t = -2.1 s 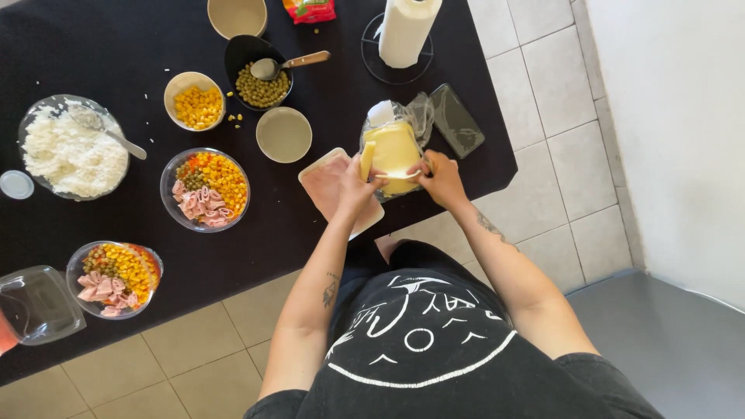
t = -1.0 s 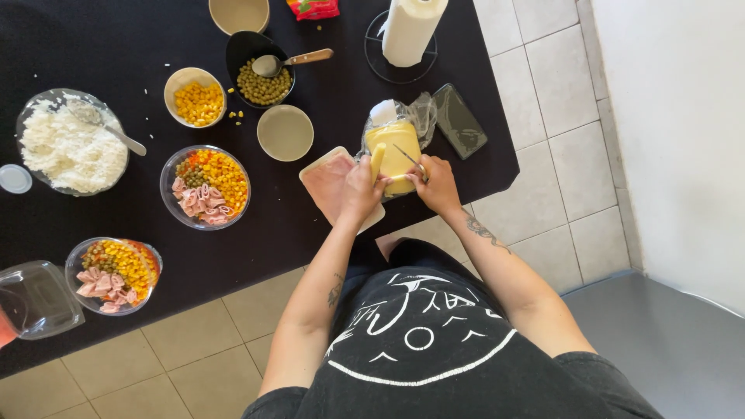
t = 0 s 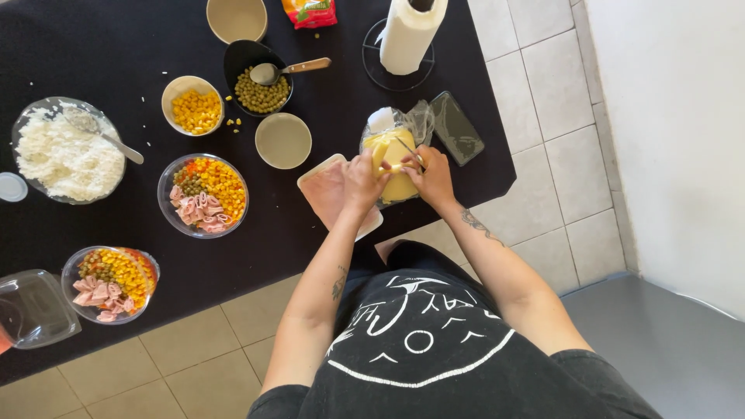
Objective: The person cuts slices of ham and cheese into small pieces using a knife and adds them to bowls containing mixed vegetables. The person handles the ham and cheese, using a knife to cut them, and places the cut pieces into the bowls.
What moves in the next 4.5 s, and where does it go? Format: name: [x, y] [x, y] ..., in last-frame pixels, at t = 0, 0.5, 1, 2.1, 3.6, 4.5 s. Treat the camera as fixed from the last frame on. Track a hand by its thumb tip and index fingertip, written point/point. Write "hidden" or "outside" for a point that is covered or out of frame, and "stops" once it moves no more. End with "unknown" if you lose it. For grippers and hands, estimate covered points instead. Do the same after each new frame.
knife with cream handle: [413, 155] [410, 145] [406, 134] [267, 214] [192, 223] [193, 217]
rolled cheese slices: [380, 154] [378, 141] [377, 131] [260, 284] [181, 260] [181, 239]
left hand: [391, 177]/[377, 154] [387, 159]/[372, 146] [382, 151]/[370, 136] [268, 300]/[246, 294] [175, 251]/[183, 245] [175, 226]/[181, 229]
right hand: [398, 170]/[412, 168] [400, 154]/[409, 157] [400, 146]/[411, 144] [272, 258]/[283, 246] [193, 242]/[210, 245] [193, 213]/[213, 240]

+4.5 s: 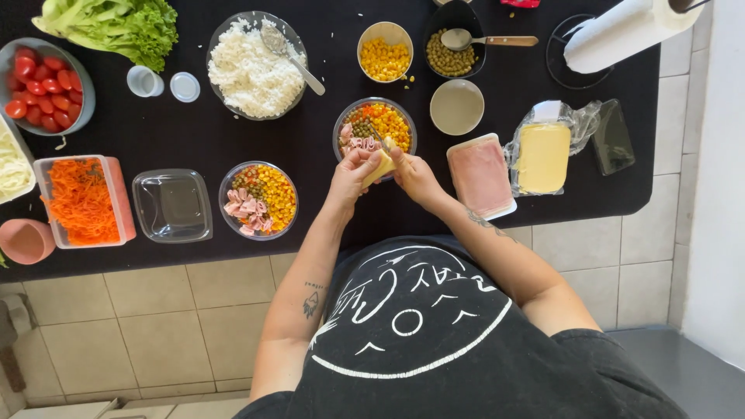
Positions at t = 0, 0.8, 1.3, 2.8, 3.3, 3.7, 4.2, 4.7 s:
knife with cream handle: [389, 150] [381, 141] [387, 155] [403, 172] [590, 113] [626, 122] [628, 131] [561, 197]
rolled cheese slices: [377, 168] [374, 163] [377, 161] [369, 170] [351, 186] [351, 204] [365, 200] [372, 197]
black smartphone: [612, 137] [612, 137] [612, 137] [612, 137] [612, 137] [609, 126] [612, 136] [624, 155]
left hand: [380, 153]/[377, 158] [386, 160]/[378, 149] [389, 157]/[380, 149] [374, 149]/[366, 150] [351, 169]/[351, 167] [353, 182]/[355, 184] [365, 178]/[375, 182] [369, 175]/[382, 177]
right hand: [394, 145]/[396, 177] [384, 159]/[392, 177] [392, 155]/[397, 184] [420, 135]/[401, 176] [559, 143]/[575, 135] [590, 148]/[629, 125] [577, 153]/[617, 145] [561, 205]/[543, 206]

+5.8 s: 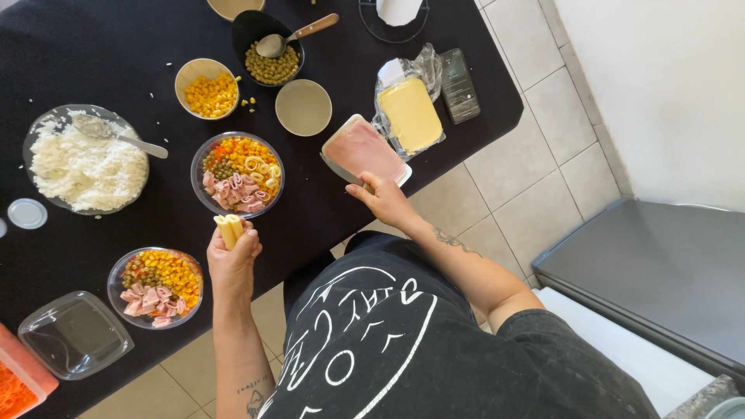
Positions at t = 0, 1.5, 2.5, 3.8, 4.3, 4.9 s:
knife with cream handle: [347, 176] [336, 171] [327, 178] [245, 190] [246, 195] [239, 191]
rolled cheese slices: [229, 230] [251, 226] [253, 230] [231, 200] [234, 206] [228, 200]
left hand: [257, 230]/[244, 221] [246, 217]/[247, 207] [251, 226]/[245, 215] [228, 196]/[228, 188] [237, 199]/[234, 195] [228, 188]/[227, 186]
right hand: [350, 188]/[357, 193] [351, 178]/[349, 194] [341, 185]/[342, 199] [246, 175]/[267, 203] [241, 189]/[262, 215] [233, 186]/[251, 211]

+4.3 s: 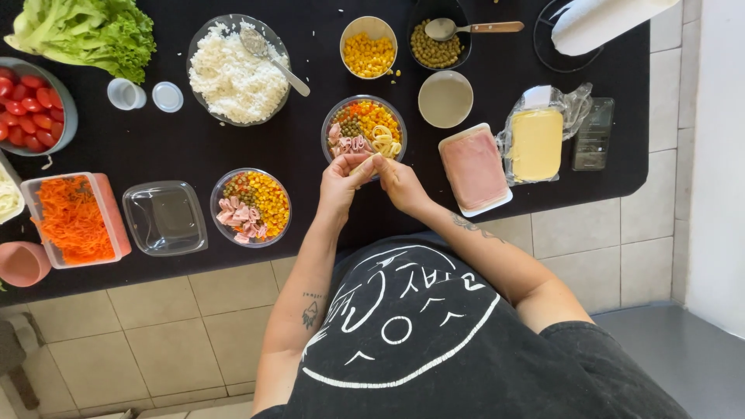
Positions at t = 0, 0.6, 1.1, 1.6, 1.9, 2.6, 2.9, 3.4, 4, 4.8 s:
knife with cream handle: [377, 159] [375, 154] [382, 155] [372, 149] [374, 161] [374, 154] [368, 141] [379, 160] [364, 146] [411, 152]
rolled cheese slices: [365, 165] [365, 158] [370, 158] [366, 157] [363, 158] [367, 158] [370, 157] [370, 155] [371, 157] [383, 142]
left hand: [373, 161]/[367, 156] [373, 149]/[367, 145] [370, 148]/[364, 145] [373, 148]/[365, 145] [370, 147]/[355, 139] [373, 154]/[365, 148] [373, 152]/[365, 145] [369, 151]/[360, 145] [373, 151]/[365, 146] [381, 156]/[379, 130]
right hand: [377, 153]/[380, 183] [375, 148]/[375, 175] [388, 144]/[388, 176] [376, 154]/[378, 180] [379, 152]/[379, 176] [379, 150]/[386, 181] [374, 159]/[383, 177] [387, 147]/[388, 178] [373, 161]/[384, 176] [413, 127]/[409, 159]

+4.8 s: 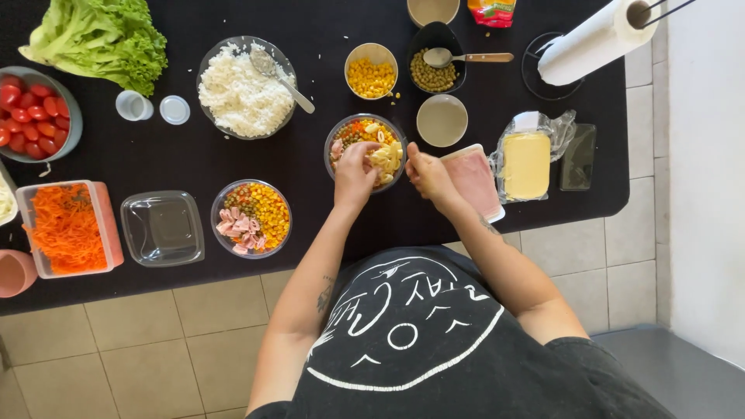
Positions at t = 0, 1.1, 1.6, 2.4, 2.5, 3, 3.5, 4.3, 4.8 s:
knife with cream handle: [410, 165] [406, 147] [474, 180] [557, 260] [590, 227] [632, 149] [636, 166] stops
left hand: [379, 169]/[379, 145] [383, 154]/[371, 134] [371, 154]/[370, 142] [456, 220]/[458, 208] [473, 206]/[477, 200] [520, 152]/[517, 144] [522, 153]/[517, 145] [518, 150]/[510, 146] [524, 149]/[520, 143]
right hand: [412, 142]/[407, 173] [399, 172]/[400, 157] [457, 197]/[460, 185] [543, 264]/[554, 250] [575, 252]/[587, 237] [615, 181]/[628, 159] [565, 152]/[570, 143] stops

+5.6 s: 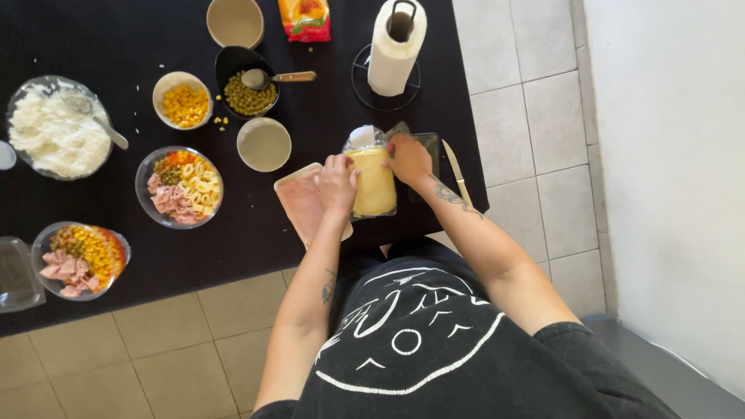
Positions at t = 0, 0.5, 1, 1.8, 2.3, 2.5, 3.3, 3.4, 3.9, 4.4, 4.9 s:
stack of cheese slices in plastic wrap: [371, 182] [367, 179] [359, 180] [367, 189] [369, 191] [369, 191] [357, 194] stops
single cheese slice: hidden hidden hidden [368, 181] [370, 183] [369, 184] [354, 192] [355, 201] [357, 179] [362, 198] [365, 198]
left hand: [358, 173]/[350, 165] [380, 207]/[378, 185] [377, 215]/[375, 200] [367, 168]/[372, 157] [365, 158]/[366, 149] [366, 162]/[366, 152] [338, 196]/[343, 185] [339, 198]/[340, 193] [349, 188]/[344, 178] [351, 194]/[348, 190] [362, 203]/[357, 196]
right hand: [384, 163]/[391, 152] [381, 167]/[388, 157] [395, 200]/[391, 192] [384, 218]/[394, 198] [382, 215]/[396, 196] [381, 214]/[395, 196] [365, 205]/[368, 198] [365, 212]/[367, 203] [367, 177]/[369, 164] [371, 193]/[365, 187] [372, 196]/[373, 193]

